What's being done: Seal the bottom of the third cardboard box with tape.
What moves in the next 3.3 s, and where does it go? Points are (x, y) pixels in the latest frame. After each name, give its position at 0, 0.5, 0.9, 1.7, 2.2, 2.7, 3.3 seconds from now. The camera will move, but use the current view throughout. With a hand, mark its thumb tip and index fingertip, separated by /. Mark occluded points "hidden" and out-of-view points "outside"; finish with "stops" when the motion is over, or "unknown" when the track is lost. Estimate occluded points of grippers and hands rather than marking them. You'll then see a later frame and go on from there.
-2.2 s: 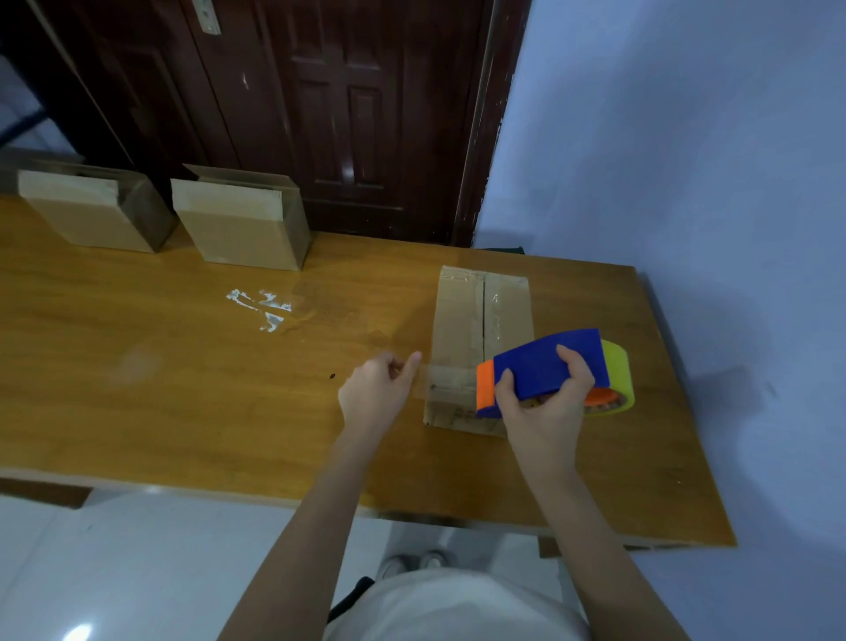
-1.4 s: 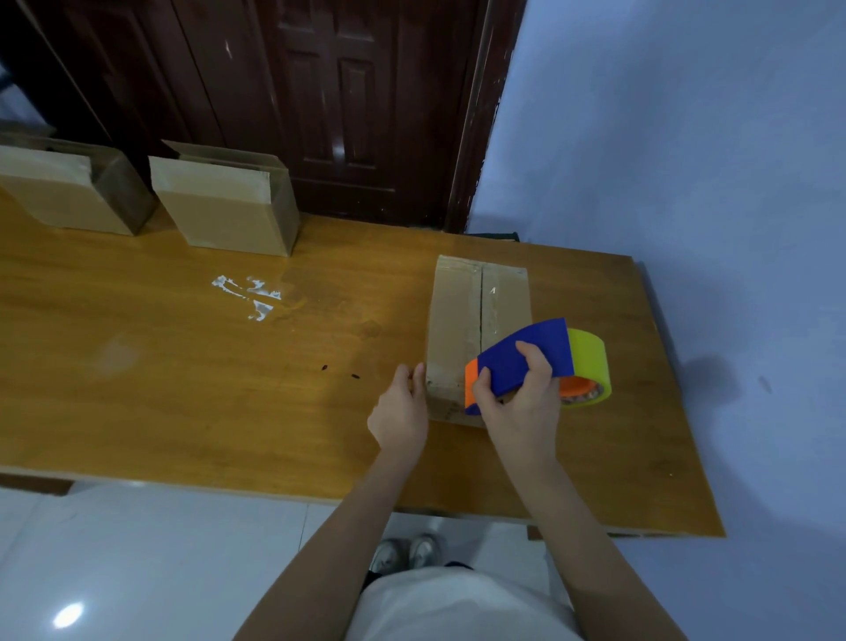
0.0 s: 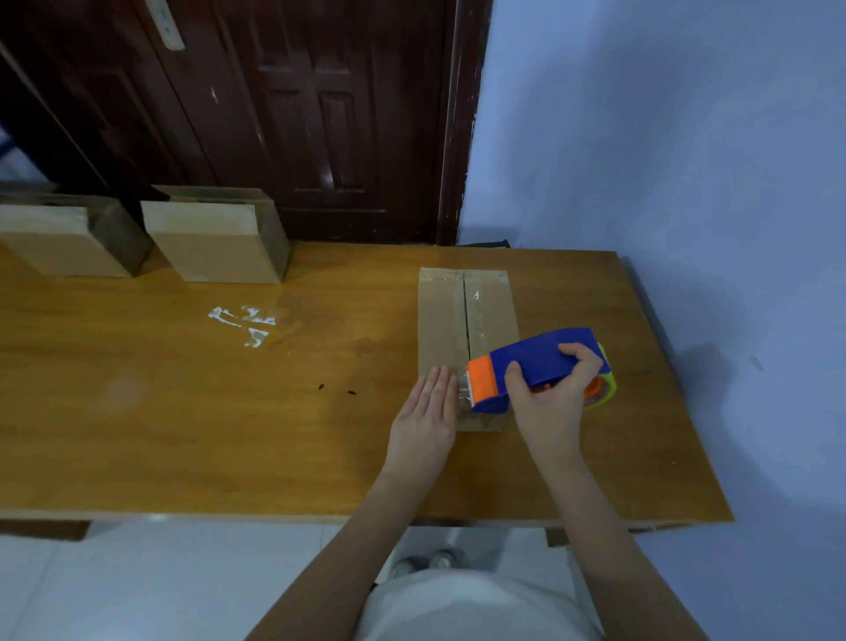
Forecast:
blue and orange tape dispenser with yellow roll: (542, 371) (667, 371) (628, 383) (594, 389) (617, 407) (647, 397) (637, 429)
left hand: (432, 454)/(443, 391) (430, 439)/(440, 386) (426, 432)/(452, 380) (439, 426)/(452, 385) (443, 420)/(450, 386) (577, 435)/(563, 360) (591, 423)/(600, 392)
right hand: (510, 366)/(556, 344) (625, 361)/(686, 346) (589, 379)/(632, 357) (559, 379)/(590, 357) (574, 395)/(608, 370) (591, 364)/(633, 346) (595, 372)/(643, 371)

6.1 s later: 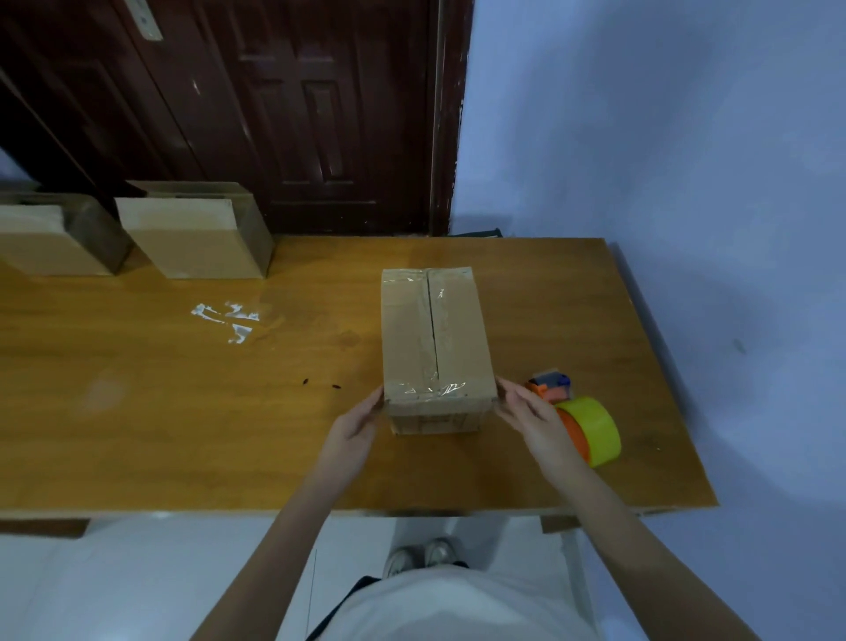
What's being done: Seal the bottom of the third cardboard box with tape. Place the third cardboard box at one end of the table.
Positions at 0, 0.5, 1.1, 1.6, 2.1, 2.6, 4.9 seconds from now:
left hand: (374, 416)/(382, 386) (393, 405)/(387, 397) (394, 405)/(388, 392) (416, 399)/(401, 372) (419, 418)/(407, 375) (407, 408)/(411, 375) unknown
right hand: (502, 394)/(489, 376) (486, 407)/(487, 394) (484, 409)/(488, 402) (471, 392)/(464, 375) (471, 403)/(467, 376) (480, 399)/(468, 372) unknown

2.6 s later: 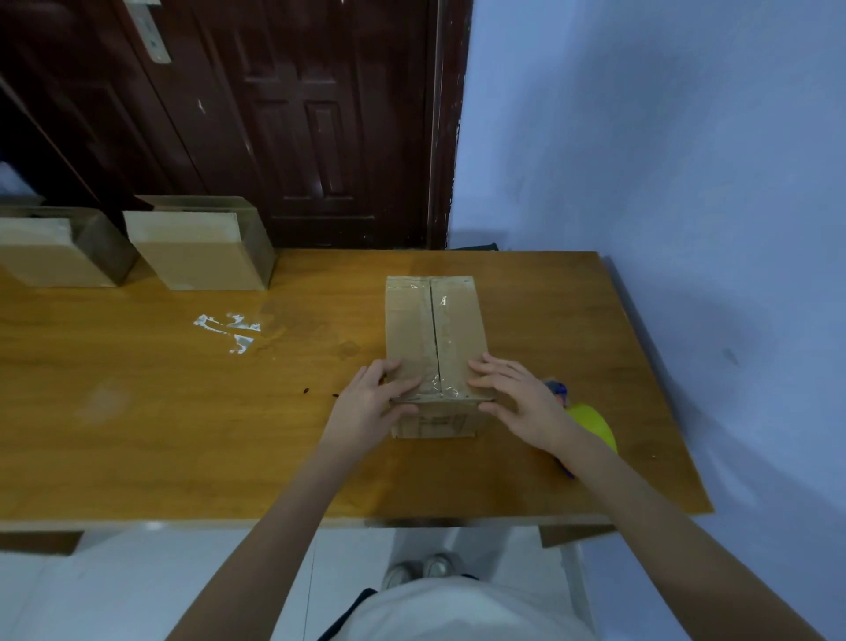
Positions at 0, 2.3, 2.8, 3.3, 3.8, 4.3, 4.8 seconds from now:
cardboard box with yellow sticker: (436, 353) hidden (443, 290) (386, 255) (375, 306) (375, 310) (387, 260)

